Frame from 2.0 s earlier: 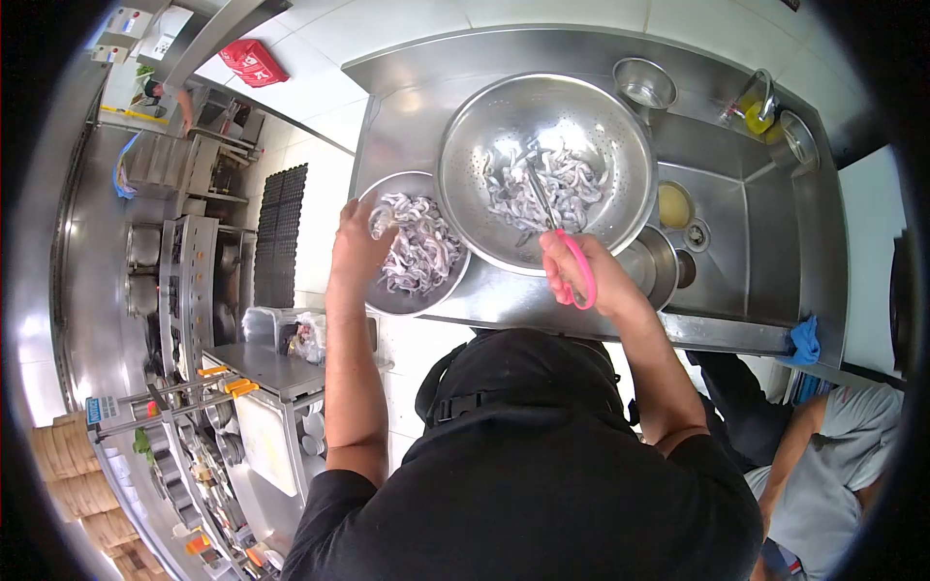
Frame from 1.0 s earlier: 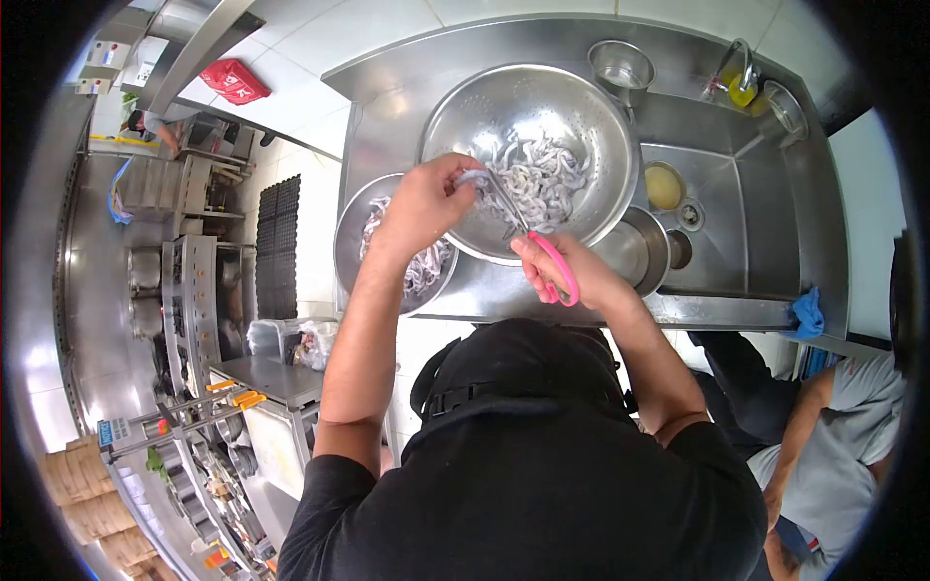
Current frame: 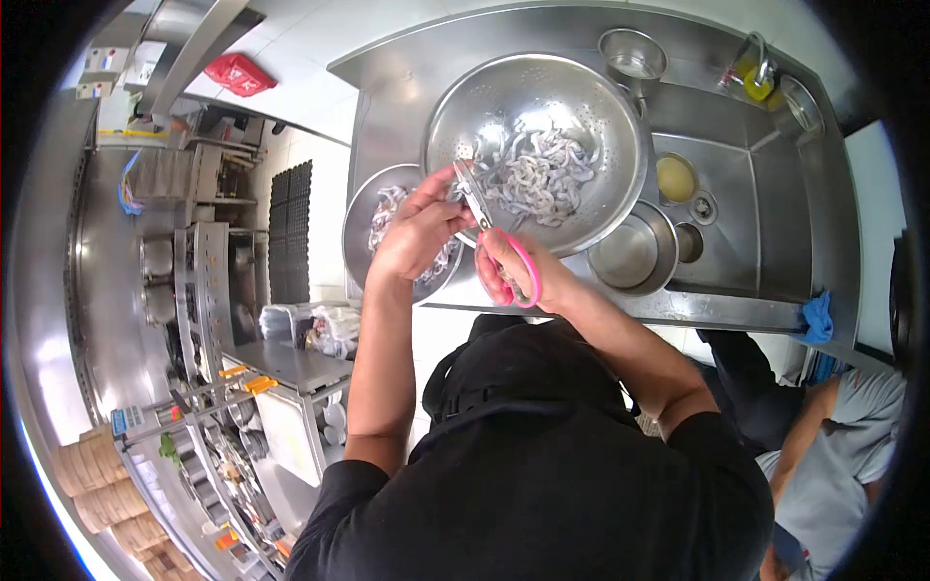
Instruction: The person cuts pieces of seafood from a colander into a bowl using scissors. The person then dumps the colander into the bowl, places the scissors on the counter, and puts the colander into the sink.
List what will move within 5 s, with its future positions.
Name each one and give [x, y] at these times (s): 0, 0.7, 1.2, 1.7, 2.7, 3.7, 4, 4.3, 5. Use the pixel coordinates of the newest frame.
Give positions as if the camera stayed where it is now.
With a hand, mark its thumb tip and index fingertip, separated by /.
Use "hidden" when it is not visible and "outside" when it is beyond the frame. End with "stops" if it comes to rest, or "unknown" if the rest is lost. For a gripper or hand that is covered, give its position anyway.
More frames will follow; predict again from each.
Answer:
pink-handled scissors: [491, 237] [392, 231] [439, 212] [600, 177] [494, 219] [454, 191] [398, 218] [393, 244] [405, 265]
piece of raw squid: [462, 206] [402, 239] hidden hidden hidden hidden hidden hidden hidden
piece of raw squid: hidden hidden hidden [497, 162] [445, 128] [441, 163] [393, 200] [376, 239] [379, 232]
left hand: [456, 207]/[466, 166] [392, 239]/[392, 229] [377, 258]/[374, 255] [491, 173]/[494, 167] [446, 116]/[442, 111] [447, 178]/[454, 186] [397, 214]/[407, 216] [378, 246]/[372, 232] [375, 236]/[368, 225]
right hand: [491, 229]/[498, 279] [384, 216]/[415, 263] [426, 208]/[452, 250] [584, 168]/[593, 217] [493, 208]/[489, 262] [451, 181]/[459, 231] [389, 212]/[421, 252] [377, 245]/[416, 274] [388, 274]/[436, 290]

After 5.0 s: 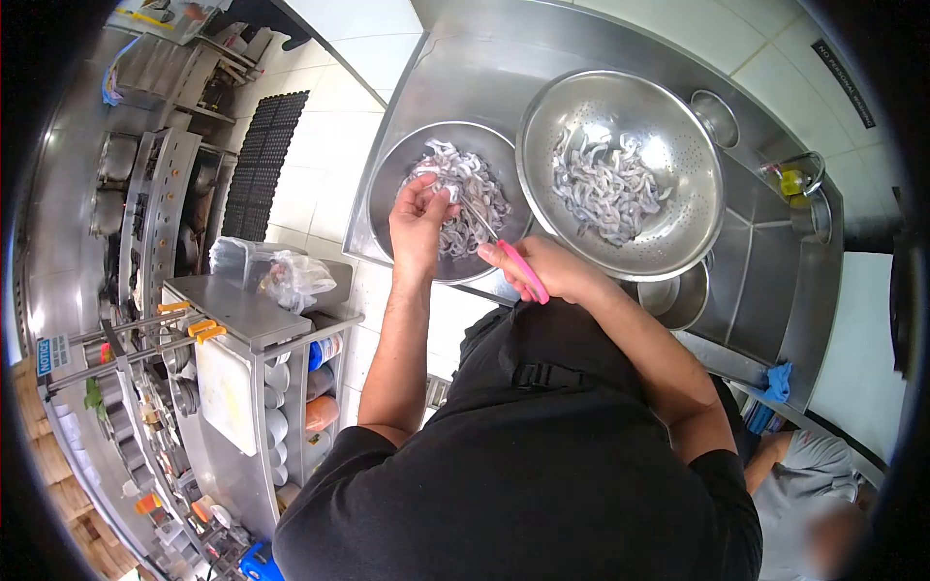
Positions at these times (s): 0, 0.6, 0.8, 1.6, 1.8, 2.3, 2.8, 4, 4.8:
pink-handled scissors: [500, 244] [502, 244] [499, 247] [489, 247] [487, 247] [479, 245] [480, 226] [723, 227] [736, 224]
piece of raw squid: [448, 190] [448, 199] [449, 203] [440, 208] [438, 207] [436, 214] [426, 210] hidden hidden
clump of raw squid strips: hidden hidden hidden hidden hidden hidden hidden [631, 174] [632, 147]
left hand: [444, 194]/[434, 178] [463, 204]/[445, 196] [458, 212]/[445, 205] [444, 213]/[429, 211] [444, 216]/[432, 212] [445, 222]/[432, 219] [427, 216]/[423, 209] [613, 203]/[639, 174] [629, 161]/[637, 149]
right hand: [481, 249]/[524, 282] [478, 255]/[519, 278] [476, 263]/[510, 275] [467, 267]/[507, 273] [464, 265]/[506, 274] [458, 262]/[504, 267] [456, 238]/[503, 260] [718, 215]/[700, 258] [734, 213]/[708, 253]

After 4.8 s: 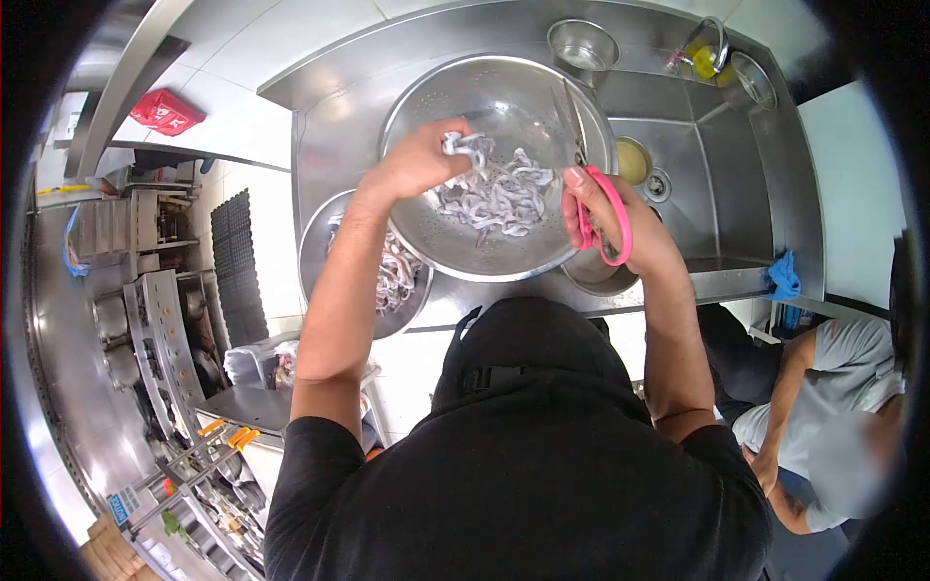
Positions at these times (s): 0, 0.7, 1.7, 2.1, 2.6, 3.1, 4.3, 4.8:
pink-handled scissors: [587, 176] [564, 195] [555, 193] [597, 198] [561, 196] [523, 226] [570, 207] [491, 223]
clump of raw squid strips: [465, 148] [328, 152] hidden hidden hidden hidden hidden hidden
piece of raw squid: hidden hidden hidden [476, 160] [414, 116] [414, 104] hidden hidden
piece of raw squid: hidden hidden hidden hidden hidden hidden [453, 149] [414, 92]
left hand: [465, 165]/[476, 144] [322, 146]/[330, 134] [468, 174]/[469, 165] [465, 173]/[468, 166] [422, 127]/[422, 103] [425, 114]/[429, 91] [448, 159]/[449, 151] [425, 107]/[429, 88]
right hand: [568, 170]/[573, 223] [542, 193]/[553, 240] [534, 191]/[551, 237] [579, 190]/[586, 237] [539, 192]/[550, 237] [502, 228]/[526, 269] [552, 206]/[561, 250] [489, 212]/[479, 271]

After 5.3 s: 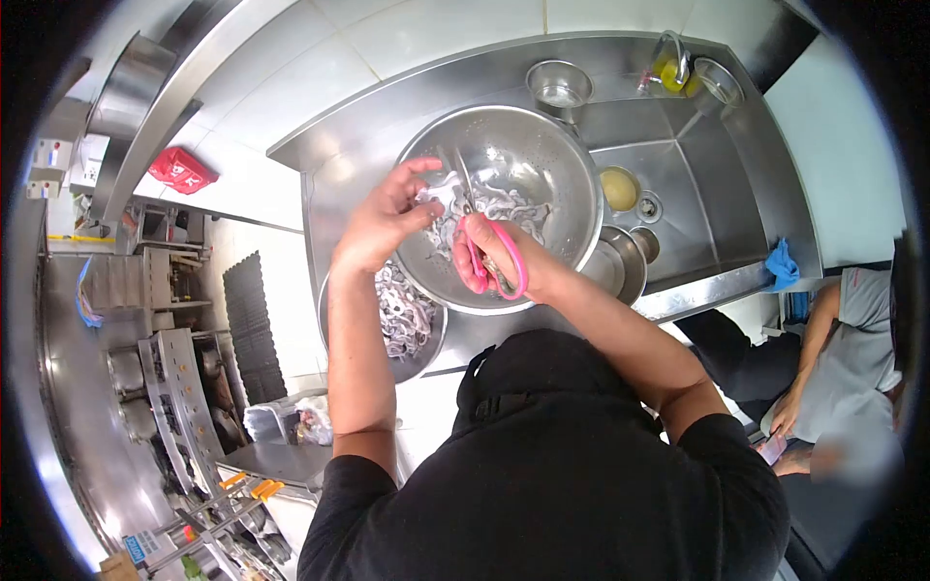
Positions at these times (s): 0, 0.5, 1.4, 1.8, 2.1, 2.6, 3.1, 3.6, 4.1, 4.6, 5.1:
pink-handled scissors: [478, 229] [460, 241] [517, 200] [571, 187] [607, 195] [591, 197] [600, 207] [583, 209] [565, 212] [556, 209] [615, 191]
piece of raw squid: [439, 190] [443, 220] hidden hidden hidden hidden hidden hidden hidden hidden hidden
handful of raw squid: hidden hidden hidden hidden hidden [504, 240] [487, 224] [410, 214] [329, 292] hidden hidden
pile of raw squid pieces: [494, 218] [494, 218] [494, 218] [494, 218] [494, 218] [494, 218] [494, 218] [494, 218] [494, 218] [494, 218] [486, 236]
left hand: [438, 206]/[440, 169] [449, 232]/[460, 230] [364, 306]/[351, 293] [490, 245]/[484, 195] [497, 251]/[492, 211] [497, 271]/[507, 244] [487, 239]/[495, 228] [425, 212]/[432, 206] [332, 281]/[338, 271] [335, 285]/[336, 278] [413, 240]/[406, 252]
right hand: [474, 209]/[467, 266] [461, 220]/[468, 279] [515, 180]/[521, 240] [569, 169]/[569, 226] [605, 186]/[600, 234] [585, 186]/[585, 234] [592, 202]/[591, 246] [567, 198]/[572, 242] [556, 205]/[562, 249] [544, 203]/[554, 245] [594, 191]/[602, 221]

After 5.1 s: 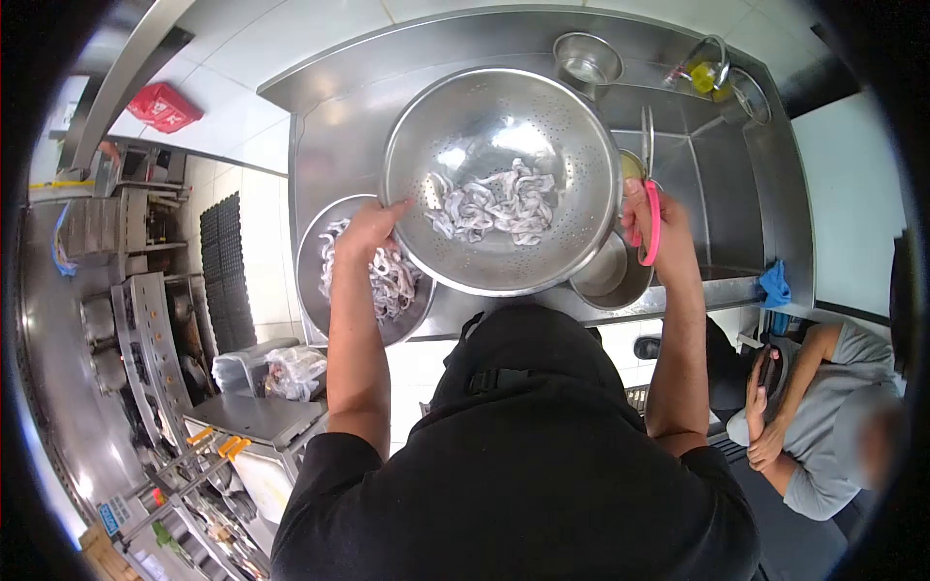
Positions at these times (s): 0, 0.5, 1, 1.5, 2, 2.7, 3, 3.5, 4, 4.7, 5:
pink-handled scissors: [648, 187] [506, 172] [316, 246] [331, 300] [234, 248] [315, 276] [335, 298] [242, 270] [308, 283] [258, 271] [256, 275]
large steel colander: [500, 180] [452, 165] [318, 205] [280, 247] [267, 241] [233, 245] [224, 254] [252, 255] [244, 258] stops
pile of raw squid pieces: [494, 205] [449, 182] [339, 244] [366, 292] stops
left hand: [412, 199]/[400, 210] [368, 243]/[369, 242] [291, 307]/[295, 302] [242, 321]/[246, 318] [223, 321]/[226, 312] [198, 324]/[189, 319] [191, 327]/[189, 322] [202, 321]/[198, 316] [196, 327]/[188, 322] stops
right hand: [627, 183]/[626, 214] [491, 166]/[509, 140] [338, 251]/[326, 230] [344, 300]/[332, 287] [245, 264]/[238, 241] [324, 279]/[315, 267] [353, 297]/[346, 286] [249, 255]/[234, 247] [326, 276]/[303, 265] [269, 259]/[251, 246] [268, 263]/[248, 251]

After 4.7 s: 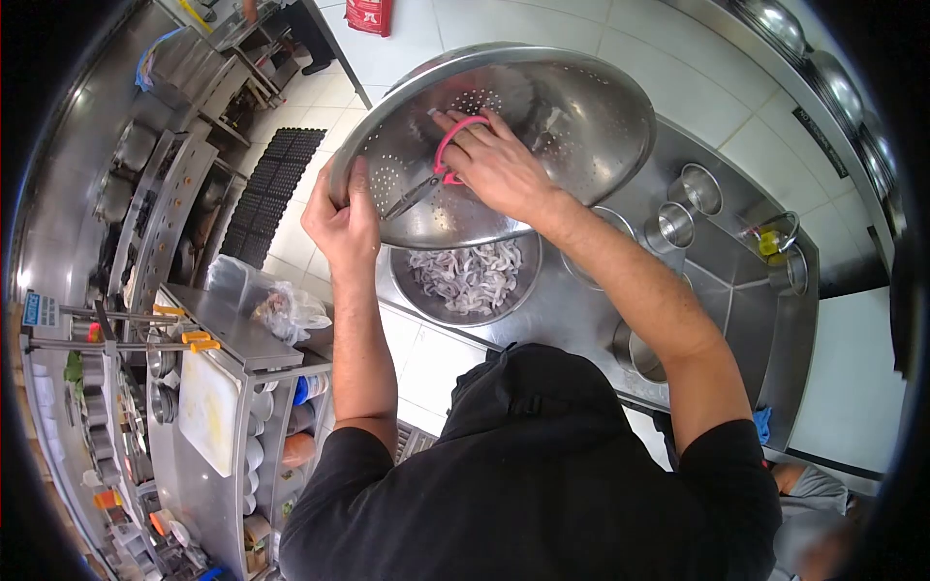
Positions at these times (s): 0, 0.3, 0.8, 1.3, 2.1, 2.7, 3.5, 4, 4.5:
pink-handled scissors: [437, 173] [435, 174] [446, 198] [472, 254] [603, 236] [645, 194] [631, 183] stops
large steel colander: [491, 145] [490, 145] [489, 134] [429, 123] [455, 140] [572, 161] [634, 194] [721, 251] [733, 305]
left hand: [359, 164]/[348, 153] [358, 163]/[347, 151] [345, 159]/[337, 157] [294, 188]/[288, 185] [358, 217]/[360, 216] [452, 243]/[443, 229] [517, 256]/[493, 231] [705, 250]/[691, 230] [617, 250]/[612, 249]
right hand: [459, 170]/[449, 149] [456, 173]/[447, 150] [468, 205]/[458, 186] [494, 273]/[491, 254] [607, 251]/[612, 252] [647, 203]/[647, 201] [711, 181]/[680, 181] [745, 322]/[735, 318] [720, 360]/[709, 353]

